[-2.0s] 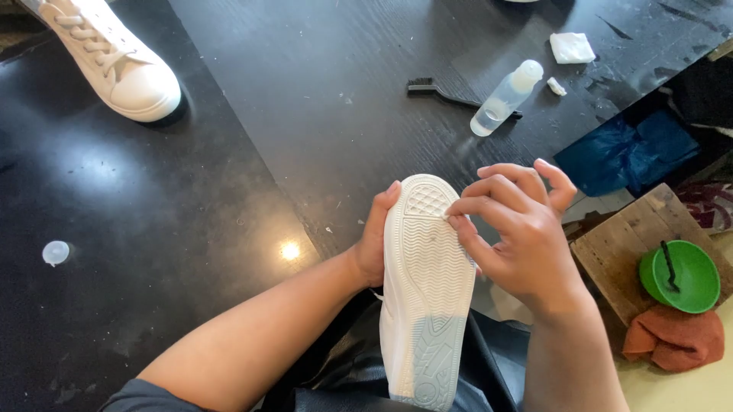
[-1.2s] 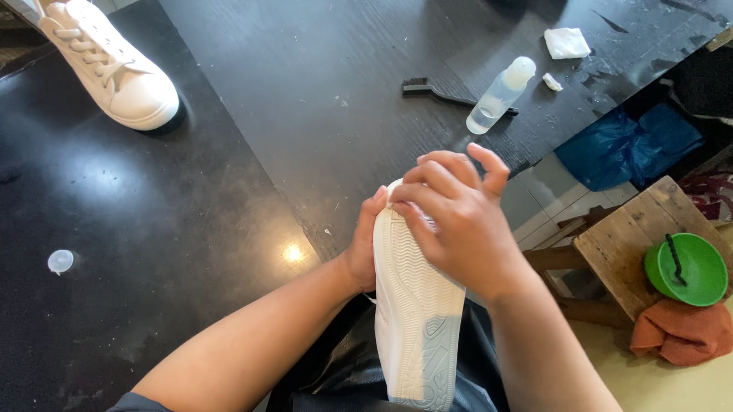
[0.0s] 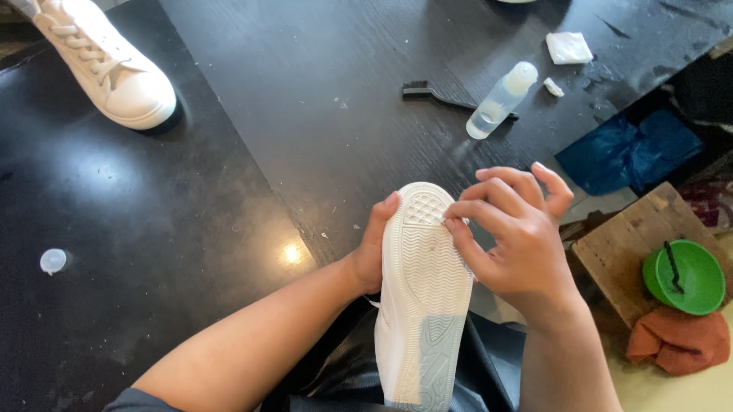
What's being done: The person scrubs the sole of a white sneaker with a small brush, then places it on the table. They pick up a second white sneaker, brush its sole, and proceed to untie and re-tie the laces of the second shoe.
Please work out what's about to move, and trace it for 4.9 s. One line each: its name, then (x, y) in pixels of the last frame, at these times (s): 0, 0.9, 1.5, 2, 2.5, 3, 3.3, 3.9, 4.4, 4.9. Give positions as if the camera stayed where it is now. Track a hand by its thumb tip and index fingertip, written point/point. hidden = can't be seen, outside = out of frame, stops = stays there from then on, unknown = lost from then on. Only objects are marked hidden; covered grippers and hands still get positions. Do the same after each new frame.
left hand: (397, 193)/(465, 217) (384, 198)/(448, 208) (398, 201)/(456, 218) (402, 199)/(468, 221) (401, 202)/(461, 210) (390, 190)/(460, 196) (391, 189)/(460, 191) (384, 184)/(457, 209) (388, 181)/(455, 211) (380, 181)/(458, 205)
right hand: (453, 217)/(452, 225) (425, 211)/(423, 212) (456, 220)/(455, 223) (460, 212)/(459, 220) (444, 203)/(442, 210) (425, 190)/(421, 196) (422, 185)/(417, 194) (406, 236)/(393, 251) (398, 251)/(396, 258) (400, 241)/(397, 249)

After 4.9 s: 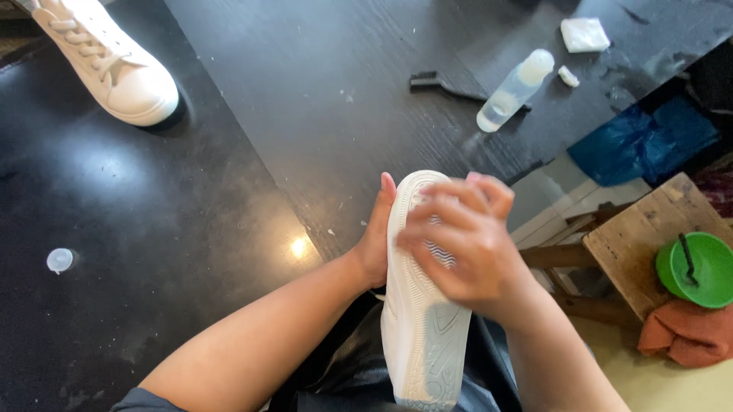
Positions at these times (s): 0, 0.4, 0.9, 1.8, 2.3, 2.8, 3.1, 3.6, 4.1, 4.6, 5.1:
small white tissue wad: hidden hidden hidden hidden hidden hidden (396, 262) hidden hidden hidden (493, 222)
left hand: (384, 176)/(466, 198) (377, 176)/(463, 198) (384, 178)/(471, 193) (389, 185)/(474, 202) (392, 186)/(467, 207) (390, 187)/(471, 201) (376, 179)/(465, 209) (383, 178)/(457, 195) (382, 181)/(449, 194) (374, 187)/(450, 199) (384, 182)/(470, 196)
right hand: (406, 238)/(403, 246) (401, 250)/(399, 257) (412, 213)/(413, 217) (418, 193)/(421, 200) (411, 231)/(411, 236) (408, 224)/(409, 232) (402, 262)/(403, 266) (461, 200)/(459, 205) (450, 200)/(453, 207) (459, 226)/(462, 235) (501, 224)/(499, 218)

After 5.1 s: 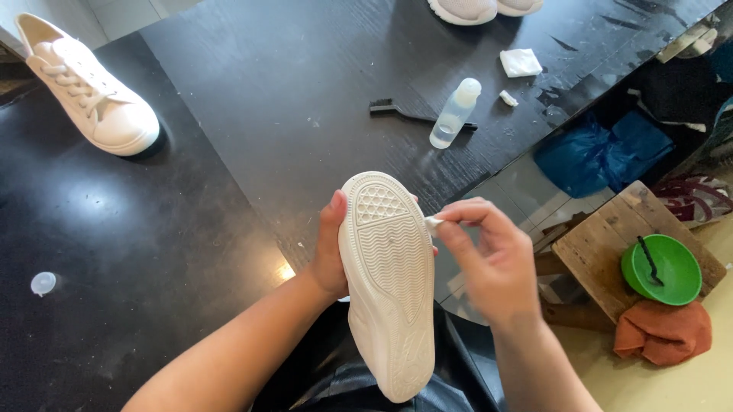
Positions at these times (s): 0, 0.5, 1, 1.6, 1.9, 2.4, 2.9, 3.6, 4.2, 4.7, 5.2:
white canvas sneaker: (388, 286) (397, 221) (501, 173) (511, 189) (519, 200) (466, 186) (366, 203) (362, 207) stops
small white tissue wad: (433, 223) (438, 245) hidden hidden hidden (470, 138) stops
left hand: (338, 193)/(418, 203) (278, 124)/(407, 108) (578, 127)/(538, 59) (593, 162)/(550, 106) (614, 216)/(568, 126) (386, 91)/(363, 114) (333, 162)/(344, 162) (344, 170)/(345, 175) (342, 164)/(340, 170) (347, 155)/(348, 136) (352, 163)/(350, 176)
right hand: (439, 225)/(438, 220) (447, 259)/(445, 248) (512, 146)/(509, 142) (528, 151)/(534, 122) (486, 253)/(613, 100) (448, 255)/(577, 220) (375, 274)/(430, 255) (350, 178)/(346, 168) (361, 178)/(353, 156) (358, 187)/(351, 175) (358, 179)/(356, 173)

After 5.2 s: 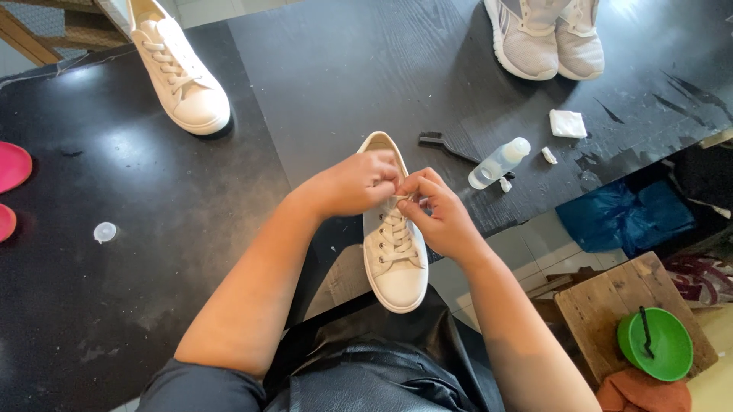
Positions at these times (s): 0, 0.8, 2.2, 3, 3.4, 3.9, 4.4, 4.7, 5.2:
white canvas sneaker: (393, 227) (381, 218) (227, 53) (156, 67) (155, 63) (127, 73) (124, 77) (121, 75) (117, 74)
white canvas sneaker: (180, 69) (180, 69) (153, 50) (89, 77) (85, 76) (47, 106) (26, 104) (25, 95) hidden
left hand: (396, 187)/(391, 197) (392, 173)/(393, 176) (238, 103)/(222, 70) (169, 136)/(156, 105) (172, 133)/(160, 106) (153, 150)/(137, 118) (136, 154)/(143, 130) (166, 140)/(144, 110) (382, 72)/(368, 39)
right hand: (399, 203)/(398, 197) (387, 214)/(397, 168) (241, 106)/(244, 56) (184, 122)/(167, 83) (170, 115)/(169, 88) (148, 123)/(145, 98) (140, 125)/(139, 99) (161, 130)/(146, 91) (351, 49)/(336, 12)

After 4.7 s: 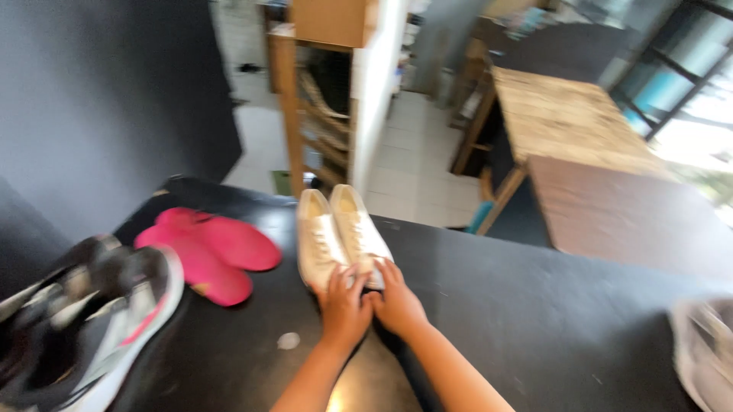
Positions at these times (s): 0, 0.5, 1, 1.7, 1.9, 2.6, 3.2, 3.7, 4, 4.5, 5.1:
light grey mesh running shoe: (704, 355) (704, 355) (674, 348) (660, 335) (631, 308) (475, 293) (470, 338) (456, 390) outside outside outside
light grey mesh running shoe: outside outside outside outside (712, 345) (547, 327) (541, 335) stops
white shoelace: hidden hidden hidden hidden hidden hidden hidden (445, 385) (445, 385) outside outside
left hand: (367, 299)/(369, 274) (573, 358)/(564, 319) (698, 384)/(662, 401) (692, 390)/(655, 372) (656, 366)/(637, 355) (473, 354)/(466, 340) (450, 397)/(446, 393) (417, 335)/(401, 289) outside/(406, 386) outside outside
right hand: (372, 295)/(377, 263) (559, 334)/(555, 301) outside outside (731, 395)/outside (551, 373)/(578, 369) (472, 352)/(504, 329) outside outside outside outside

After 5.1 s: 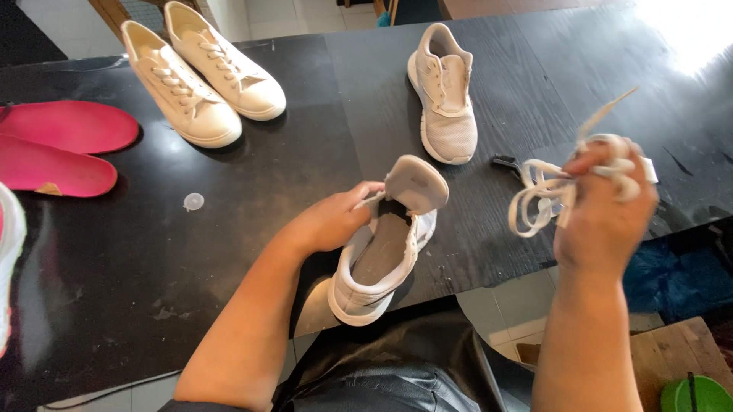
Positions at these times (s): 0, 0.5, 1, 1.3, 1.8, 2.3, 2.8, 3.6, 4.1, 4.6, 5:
light grey mesh running shoe: (385, 243) (430, 169) (409, 164) (441, 186) (418, 181) (384, 171) (442, 183) (417, 159) (389, 160) (416, 169) (446, 181)
white shoelace: (555, 192) (530, 208) stops
small black brush: (511, 167) (511, 167) (519, 148) (524, 136) (533, 115) (540, 148) (523, 202) (498, 278) (487, 290) (487, 272) (486, 259)
left hand: (370, 207)/(386, 191) (413, 186)/(402, 124) (377, 140)/(441, 166) (417, 166)/(432, 210) (384, 169)/(443, 180) (345, 161)/(396, 152) (431, 209)/(448, 165) (384, 185)/(403, 162) (341, 181)/(405, 168) (374, 192)/(398, 196) (418, 191)/(466, 202)
right hand: (577, 165)/(577, 172) (446, 221)/(456, 187) (509, 169)/(501, 157) (485, 175)/(495, 169) (509, 137)/(523, 122) (531, 170)/(560, 131) (452, 215)/(468, 193) (474, 273)/(457, 254) (474, 281)/(463, 268) (480, 254)/(486, 248) (459, 244)/(461, 250)

